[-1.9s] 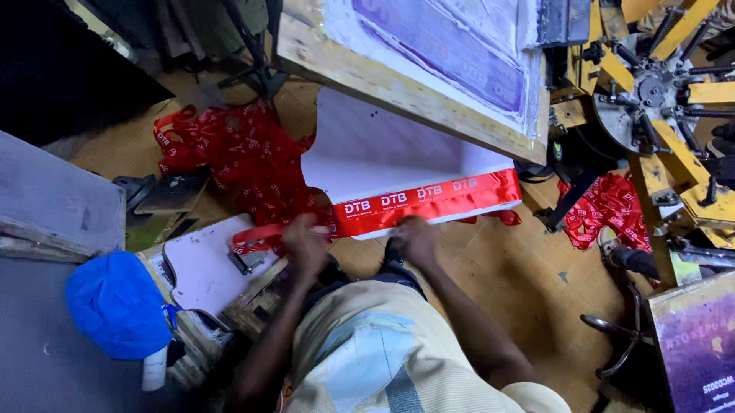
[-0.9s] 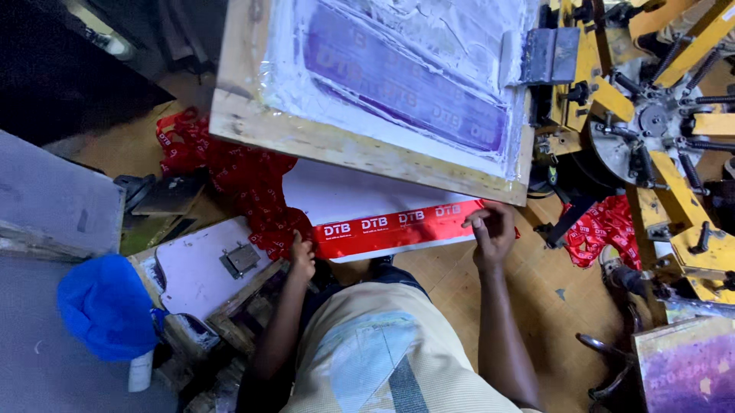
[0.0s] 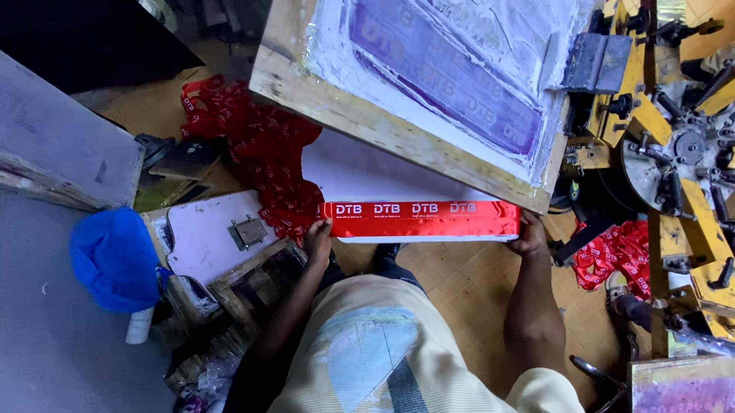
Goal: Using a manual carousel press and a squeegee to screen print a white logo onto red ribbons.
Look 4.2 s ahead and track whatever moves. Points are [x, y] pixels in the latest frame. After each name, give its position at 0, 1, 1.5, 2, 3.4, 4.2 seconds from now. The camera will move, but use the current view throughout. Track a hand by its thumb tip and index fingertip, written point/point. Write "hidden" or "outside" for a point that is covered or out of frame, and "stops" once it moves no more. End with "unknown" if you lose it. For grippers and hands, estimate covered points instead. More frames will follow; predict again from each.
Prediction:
wooden-framed printing screen: [436, 75] [436, 75] [436, 75] [436, 75] [436, 75] [452, 41]
red satin ribbon: [419, 210] [393, 212] [380, 212] [378, 214] [411, 207] [411, 207]
left hand: [330, 217]/[326, 220] [234, 211]/[237, 215] [168, 219]/[176, 213] [168, 225]/[177, 217] [330, 213]/[319, 200] [332, 222]/[332, 222]
right hand: [516, 205]/[504, 206] [529, 218]/[532, 225] [521, 209]/[528, 217] [521, 210]/[529, 216] [407, 223]/[417, 217] [432, 190]/[455, 190]

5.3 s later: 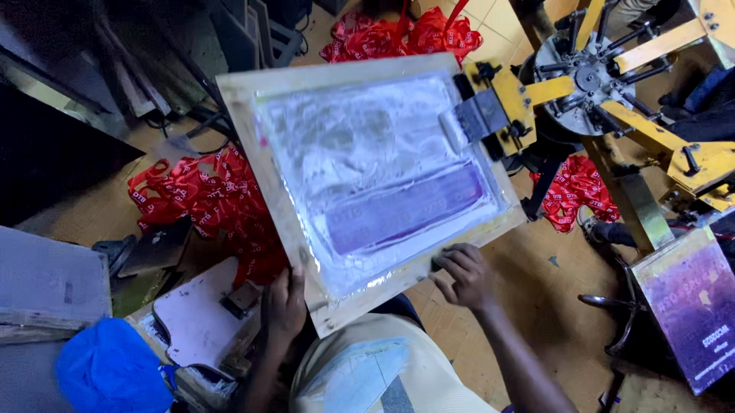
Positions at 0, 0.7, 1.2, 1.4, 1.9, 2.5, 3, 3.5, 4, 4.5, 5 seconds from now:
small gray squeegee: [473, 120] [429, 155] [432, 174] [401, 192] [295, 245] [435, 208] [467, 191] [339, 238] [399, 217] [439, 199] [340, 242]
left hand: [295, 268]/[302, 287] [303, 277]/[298, 278] [303, 276]/[307, 283] [303, 269]/[305, 275] [302, 271]/[312, 282] [305, 274]/[314, 286] [304, 269]/[301, 268] [303, 266]/[308, 269] [305, 273]/[310, 278] [301, 274]/[304, 280] [304, 274]/[311, 284]
right hand: [432, 273]/[435, 248] [435, 153]/[441, 149] [450, 168]/[452, 168] [417, 193]/[422, 184] [317, 238]/[318, 235] [450, 207]/[455, 204] [472, 192]/[481, 188] [371, 237]/[375, 235] [421, 222]/[422, 224] [450, 198]/[460, 195] [365, 246]/[374, 239]

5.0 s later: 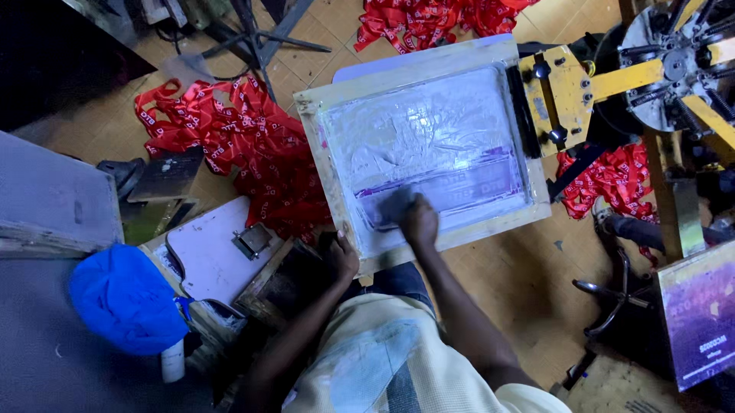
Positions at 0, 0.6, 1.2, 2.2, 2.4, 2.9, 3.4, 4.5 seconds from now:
wooden-framed printing screen: [423, 155] [423, 159] [421, 157] [493, 95] [508, 81] [500, 68] [471, 53] [484, 80]
small gray squeegee: [393, 206] [467, 147] [513, 128] [616, 43] stops
red satin ribbon: hidden hidden hidden hidden [433, 200] [433, 200] [433, 200] [449, 196]
left hand: [341, 232]/[344, 242] [341, 232]/[343, 244] [343, 235]/[340, 242] [373, 228]/[366, 233] [366, 230]/[372, 232] [372, 230]/[381, 238] [362, 217]/[370, 225] [372, 228]/[371, 225]
right hand: [407, 211]/[416, 205] [469, 153]/[480, 145] [514, 125]/[533, 109] [465, 245]/[464, 247] [486, 227]/[489, 230] [526, 198]/[531, 201] [558, 189]/[572, 183] [559, 167]/[560, 175]

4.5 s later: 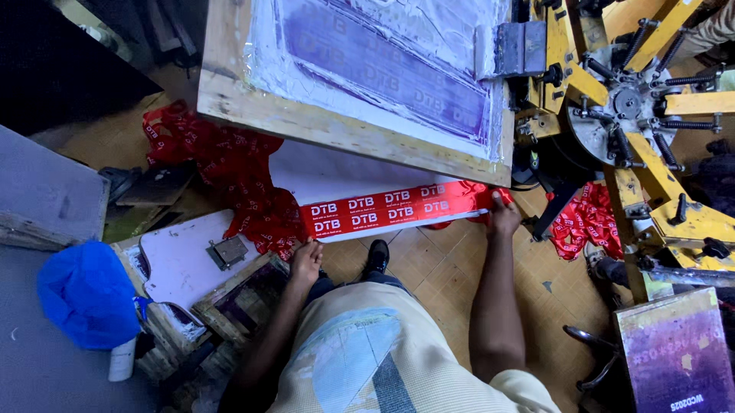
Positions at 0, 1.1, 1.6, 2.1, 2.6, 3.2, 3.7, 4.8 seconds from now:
red satin ribbon: [396, 215] [360, 233] [359, 242] [359, 242] [358, 243] [360, 241] [351, 243] [393, 229]
left hand: [312, 238]/[313, 236] [179, 275]/[185, 271] [168, 289]/[169, 284] [176, 288]/[170, 287] [175, 289]/[176, 285] [185, 288]/[182, 285] [185, 287]/[181, 283] [344, 245]/[338, 227]
right hand: [496, 190]/[498, 199] [492, 206]/[500, 202] [493, 207]/[505, 215] [491, 208]/[500, 220] [491, 206]/[500, 216] [489, 204]/[498, 213] [488, 203]/[499, 215] [373, 250]/[381, 241]

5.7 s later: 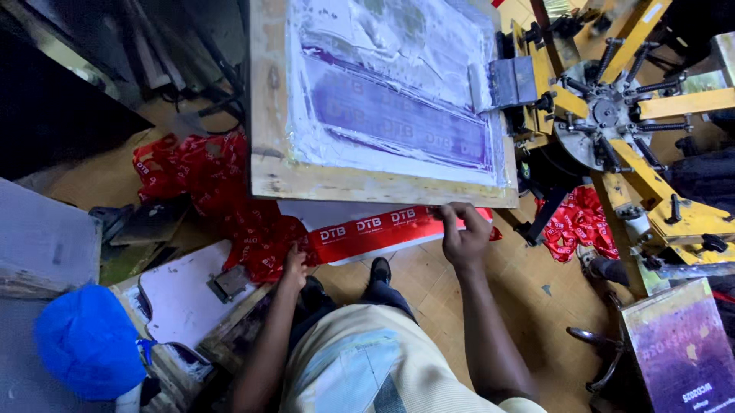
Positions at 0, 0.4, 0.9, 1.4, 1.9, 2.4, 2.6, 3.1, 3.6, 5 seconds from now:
wooden-framed printing screen: [390, 92] [386, 86] [408, 94] stops
red satin ribbon: [388, 221] [388, 221] [388, 221] [388, 221] [388, 221] [399, 225] [401, 223] [402, 223] [410, 226] [368, 237]
red satin ribbon: [390, 237] [407, 241] stops
left hand: [296, 239]/[303, 243] [292, 241]/[305, 248] [303, 257]/[317, 260] [306, 255]/[317, 260] [310, 253]/[312, 257] [311, 256]/[314, 258] [315, 256]/[315, 258] [323, 254]/[318, 254] [321, 250]/[321, 250] [162, 287]/[168, 292]
right hand: [454, 203]/[446, 209] [474, 195]/[450, 205] [467, 187]/[470, 203] [469, 189]/[466, 202] [492, 189]/[475, 198] [491, 199]/[496, 198] [489, 189]/[484, 198] [494, 203]/[489, 206] [516, 220]/[521, 217] [485, 199]/[493, 201]

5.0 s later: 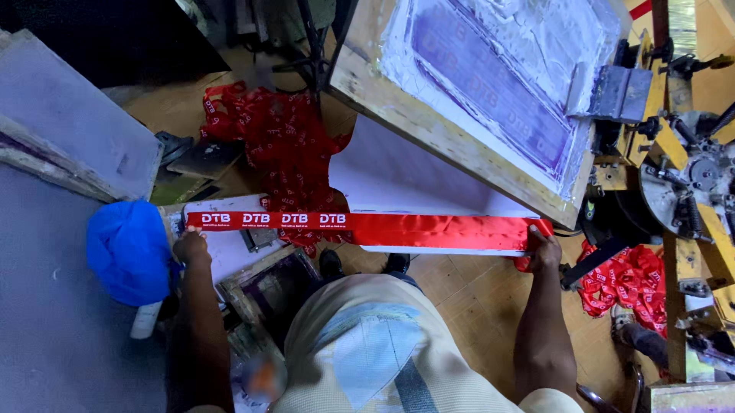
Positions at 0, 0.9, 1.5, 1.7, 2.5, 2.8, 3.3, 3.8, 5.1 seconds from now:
wooden-framed printing screen: [482, 86] [482, 86] [482, 86] [482, 86] [482, 86] outside [502, 57] [439, 160] [412, 162]
small gray squeegee: [611, 93] [611, 93] [611, 93] [611, 93] [611, 93] [611, 93] [611, 93] [542, 150] [477, 199]
red satin ribbon: [396, 224] [402, 219] [402, 218] [417, 217] [426, 191] [426, 191] hidden hidden hidden
left hand: [195, 213]/[198, 220] [189, 214]/[189, 207] [207, 216]/[203, 217] [222, 225]/[227, 228] [357, 220]/[354, 203] [370, 225]/[357, 237] [322, 199]/[326, 187] [316, 220]/[316, 235] [319, 218]/[321, 230]
right hand: [528, 224]/[536, 229] [534, 224]/[541, 229] [532, 223]/[544, 230] [525, 222]/[540, 229] [475, 216]/[484, 206] [451, 172]/[487, 156] [463, 234]/[476, 218] [556, 152]/[570, 163] [488, 212]/[502, 210]

